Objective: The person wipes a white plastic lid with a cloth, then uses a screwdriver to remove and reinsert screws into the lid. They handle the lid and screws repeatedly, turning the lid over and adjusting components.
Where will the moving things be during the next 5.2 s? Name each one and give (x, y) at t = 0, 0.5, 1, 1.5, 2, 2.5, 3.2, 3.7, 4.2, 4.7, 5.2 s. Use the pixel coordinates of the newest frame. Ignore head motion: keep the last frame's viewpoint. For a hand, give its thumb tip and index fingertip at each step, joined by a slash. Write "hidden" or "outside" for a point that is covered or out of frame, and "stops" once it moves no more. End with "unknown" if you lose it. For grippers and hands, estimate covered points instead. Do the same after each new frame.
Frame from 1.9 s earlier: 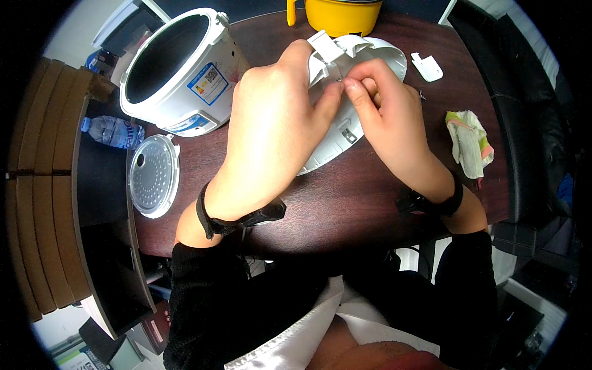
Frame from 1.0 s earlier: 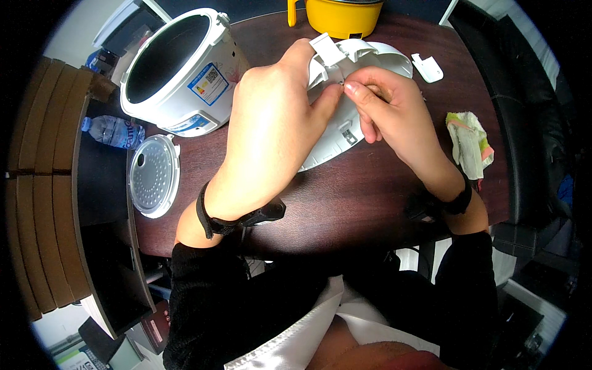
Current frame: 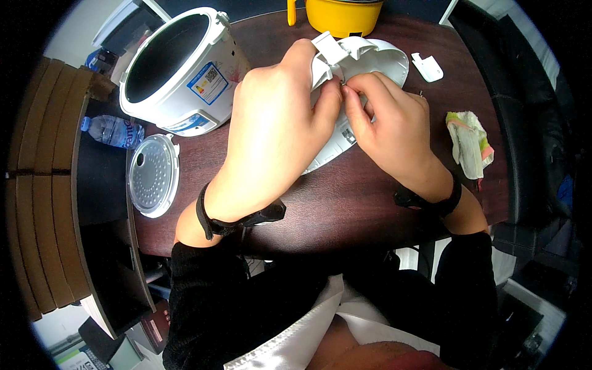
left hand: (331, 82)/(311, 74) (334, 83)/(325, 62) (335, 82)/(323, 63) (330, 87)/(313, 78) (331, 90)/(314, 79) (333, 84)/(321, 65) (329, 92)/(314, 83) (326, 90)/(310, 81) (329, 91)/(311, 84) (328, 76)/(315, 61) (320, 74)/(304, 71)
right hand: (344, 94)/(358, 96) (346, 87)/(341, 110) (344, 88)/(350, 101) (353, 83)/(342, 115) (344, 94)/(354, 92) (343, 92)/(355, 90) (344, 92)/(353, 92) (344, 97)/(352, 104) (344, 86)/(343, 107) (430, 92)/(441, 105) (427, 96)/(435, 106)

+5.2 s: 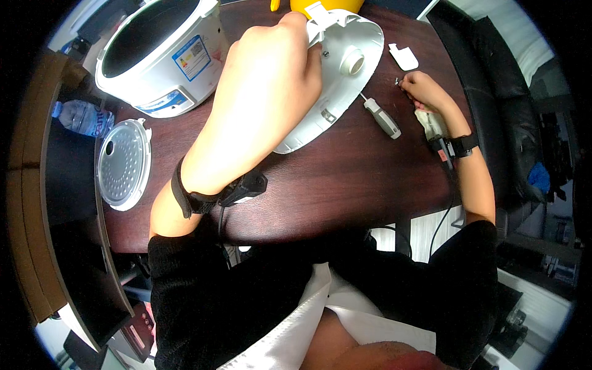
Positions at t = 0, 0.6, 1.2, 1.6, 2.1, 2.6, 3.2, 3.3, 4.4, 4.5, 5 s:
small metal screw: (399, 83) (402, 84) (405, 85) (365, 64) (334, 58) (335, 60) (331, 59) (331, 59) (331, 58) (332, 59) (325, 61)
left hand: (314, 49)/(297, 45) (313, 48)/(294, 41) (312, 45)/(293, 40) (299, 44)/(284, 39) (303, 45)/(291, 41) (306, 52)/(293, 45) (311, 61)/(295, 37) (311, 61)/(295, 36) (308, 55)/(297, 36) (309, 63)/(296, 39) (309, 62)/(297, 35)
right hand: (400, 82)/(408, 92) (401, 84)/(410, 89) (406, 81)/(408, 89) (359, 63)/(353, 74) (317, 62)/(307, 67) (315, 63)/(321, 64) (314, 64)/(322, 74) (314, 64)/(322, 74) (316, 67)/(326, 63) (317, 64)/(326, 61) (314, 66)/(316, 77)

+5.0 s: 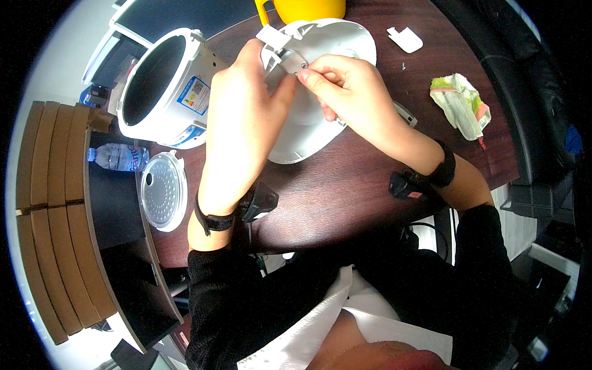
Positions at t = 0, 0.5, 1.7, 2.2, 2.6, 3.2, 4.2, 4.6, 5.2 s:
white plastic cooker lid: (311, 93) (306, 95) (327, 104) (314, 94) (307, 101) (305, 101) (308, 126) (302, 128) (299, 132)
small metal screw: (298, 74) (296, 75) (315, 76) (376, 149) (406, 197) (400, 191) (308, 145) (259, 125) (261, 132)
left hand: (289, 77)/(271, 55) (288, 75)/(268, 57) (297, 79)/(294, 72) (275, 61)/(275, 53) (250, 54)/(253, 48) (245, 56)/(248, 49) (262, 135)/(264, 118) (264, 134)/(266, 114) (265, 132)/(269, 114)
right hand: (299, 78)/(306, 87) (299, 86)/(308, 76) (321, 80)/(329, 75) (344, 76)/(353, 75) (407, 63)/(405, 66) (407, 201)/(410, 194) (389, 140)/(385, 136) (275, 121)/(274, 119) (276, 120)/(275, 119)

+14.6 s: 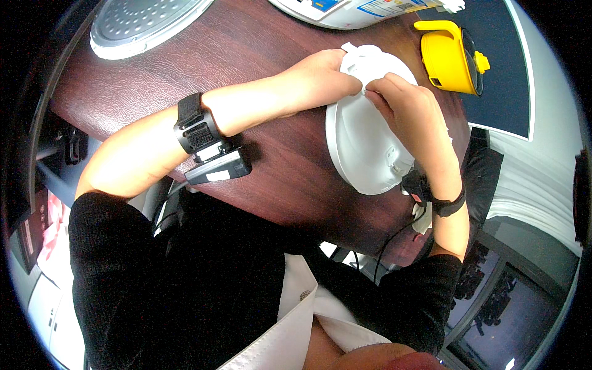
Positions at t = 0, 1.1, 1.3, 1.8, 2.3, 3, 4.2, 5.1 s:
white plastic cooker lid: (374, 121) (371, 121) (369, 122) (373, 122) (372, 122) (414, 117) (474, 123) (457, 127)
small metal screw: hidden hidden hidden hidden hidden (421, 92) hidden (460, 114)
small metal screw: (365, 92) hidden hidden (366, 91) (365, 90) (403, 92) hidden (454, 117)
left hand: (358, 89)/(370, 81) (358, 87)/(370, 82) (359, 86)/(371, 80) (358, 88)/(371, 82) (358, 88)/(372, 83) (390, 82)/(406, 59) (418, 106)/(477, 90) (429, 98)/(464, 85)
right hand: (371, 96)/(376, 93) (365, 92)/(373, 93) (363, 90)/(372, 96) (374, 96)/(374, 90) (377, 98)/(372, 90) (395, 99)/(401, 104) (455, 114)/(438, 114) (456, 122)/(434, 126)

